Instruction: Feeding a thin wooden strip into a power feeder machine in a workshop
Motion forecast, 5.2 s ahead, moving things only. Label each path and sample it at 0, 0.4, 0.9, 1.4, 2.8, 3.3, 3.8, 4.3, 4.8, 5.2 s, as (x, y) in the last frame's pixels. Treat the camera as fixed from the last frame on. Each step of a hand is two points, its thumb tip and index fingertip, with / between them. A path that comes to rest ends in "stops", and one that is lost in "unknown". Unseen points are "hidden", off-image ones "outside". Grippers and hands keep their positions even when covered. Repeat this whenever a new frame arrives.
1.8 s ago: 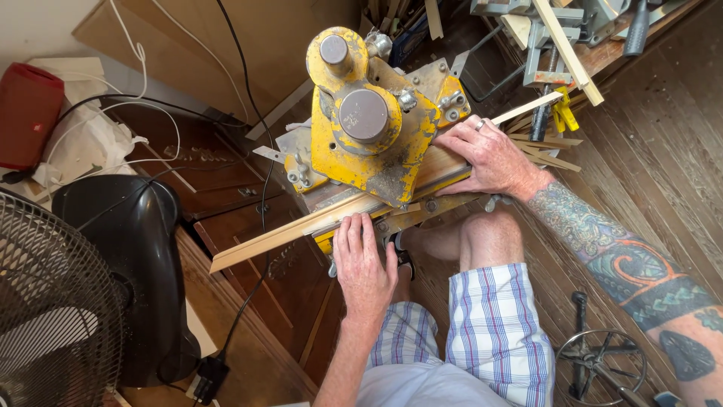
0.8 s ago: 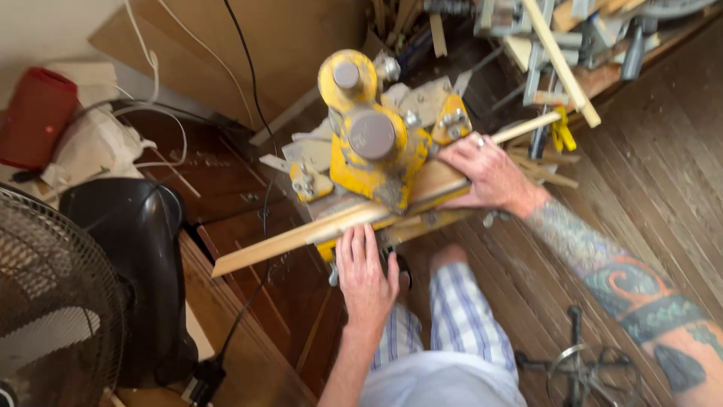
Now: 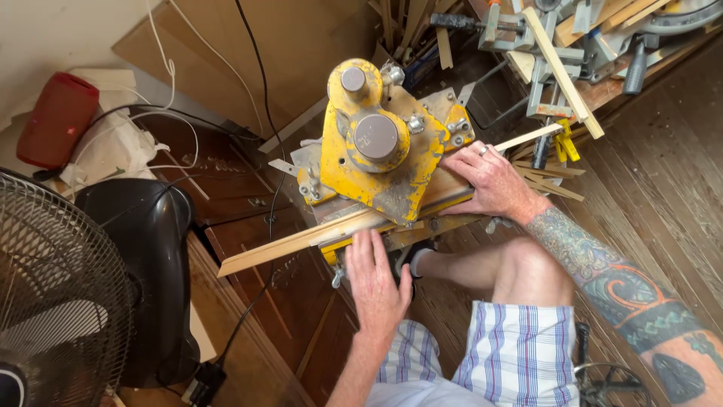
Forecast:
left hand: (405, 265)/(374, 231) (469, 220)/(456, 172) (468, 210)/(451, 167) (474, 213)/(451, 168) stops
right hand: (436, 215)/(443, 165) (445, 195)/(441, 164) (448, 191)/(444, 165) (448, 189)/(444, 163) (448, 190)/(441, 159) (448, 191)/(441, 159) (446, 193)/(440, 158) (446, 192)/(440, 158) (446, 190)/(442, 163) (445, 177)/(440, 163)

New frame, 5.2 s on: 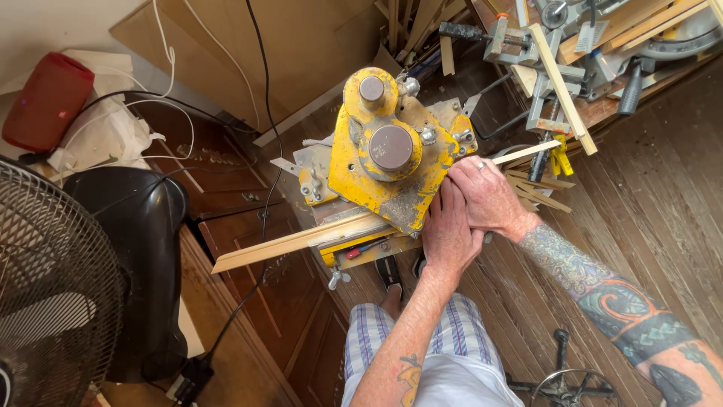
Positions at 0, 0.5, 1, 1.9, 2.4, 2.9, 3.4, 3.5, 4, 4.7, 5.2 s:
left hand: (477, 222)/(456, 181) (558, 120)/(559, 118) (482, 108)/(500, 84) (370, 253)/(370, 238) (367, 245)/(371, 241) (367, 246)/(372, 240) (367, 245)/(372, 239) (366, 246)/(372, 240) (366, 245)/(372, 239) (474, 229)/(468, 187) (480, 225)/(467, 184)
right hand: (450, 190)/(447, 175) (447, 203)/(454, 170) (441, 223)/(464, 182) (438, 224)/(453, 176) (436, 228)/(449, 175) (435, 227)/(450, 176) (435, 227)/(450, 175) (435, 228)/(449, 176) (435, 227)/(449, 175) (451, 186)/(448, 173) (454, 184)/(449, 172)

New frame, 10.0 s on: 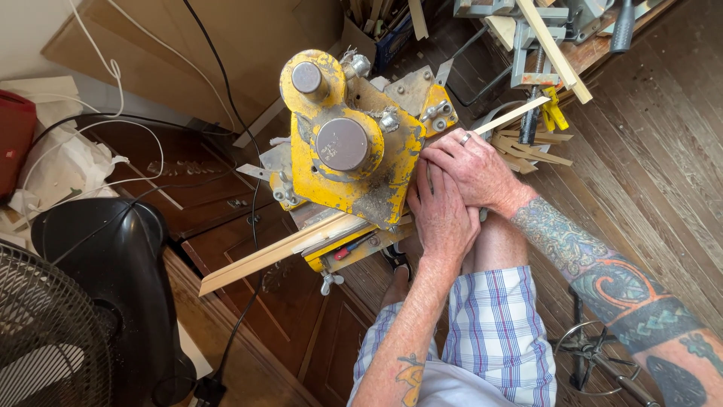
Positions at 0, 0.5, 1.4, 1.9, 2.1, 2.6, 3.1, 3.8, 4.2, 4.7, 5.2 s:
left hand: (466, 200)/(442, 163) (466, 202)/(444, 163) (466, 203)/(446, 165) (466, 208)/(444, 167) (486, 271)/(470, 229) (343, 252)/(343, 237) stops
right hand: (428, 165)/(422, 154) (429, 166)/(423, 155) (430, 164)/(424, 155) (430, 163)/(421, 154) (423, 215)/(427, 156) (421, 217)/(428, 159) (419, 215)/(429, 159) (419, 215)/(428, 159) (424, 221)/(429, 159) (418, 215)/(427, 158) (419, 216)/(426, 158)

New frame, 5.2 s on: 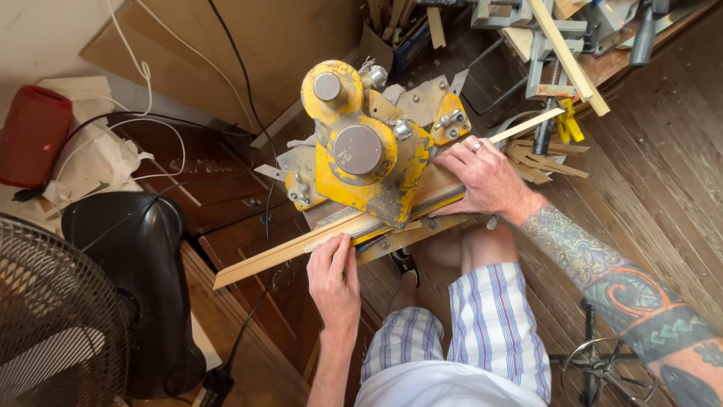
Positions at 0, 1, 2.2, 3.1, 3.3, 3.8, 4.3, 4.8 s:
left hand: (353, 249)/(349, 234) (467, 211)/(454, 170) (469, 204)/(454, 168) stops
right hand: (426, 219)/(436, 163) (439, 171)/(437, 158) stops

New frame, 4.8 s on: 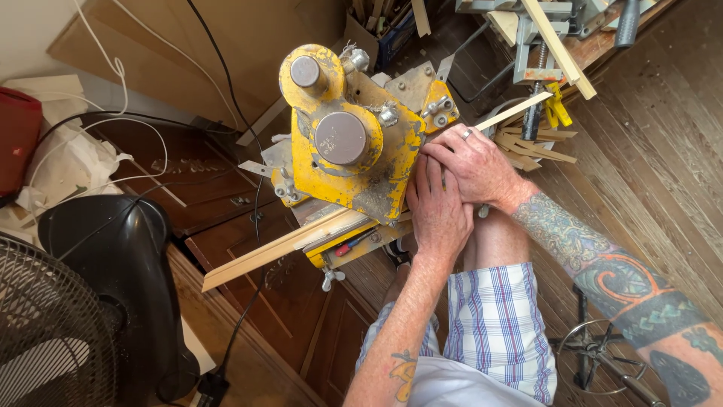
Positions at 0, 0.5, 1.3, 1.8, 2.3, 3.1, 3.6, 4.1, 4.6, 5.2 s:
thin pale wooden strip: (487, 123) (488, 123) (488, 122) (489, 122) (488, 122) (490, 122) (489, 123) (495, 124) (494, 122) (599, 139)
left hand: (464, 192)/(448, 159) (465, 194)/(449, 159) (464, 195)/(449, 159) (464, 192)/(450, 160) (465, 193)/(449, 161) (467, 194)/(448, 162) (464, 194)/(448, 162) (473, 202)/(450, 165) (475, 202)/(449, 160) (611, 136)/(586, 125)
right hand: (431, 162)/(424, 149) (431, 164)/(424, 150) (427, 167)/(426, 151) (428, 165)/(428, 151) (428, 166)/(427, 151) (429, 165)/(428, 151) (429, 164)/(426, 150) (434, 170)/(431, 151) (464, 146)/(433, 150) (612, 153)/(599, 131)

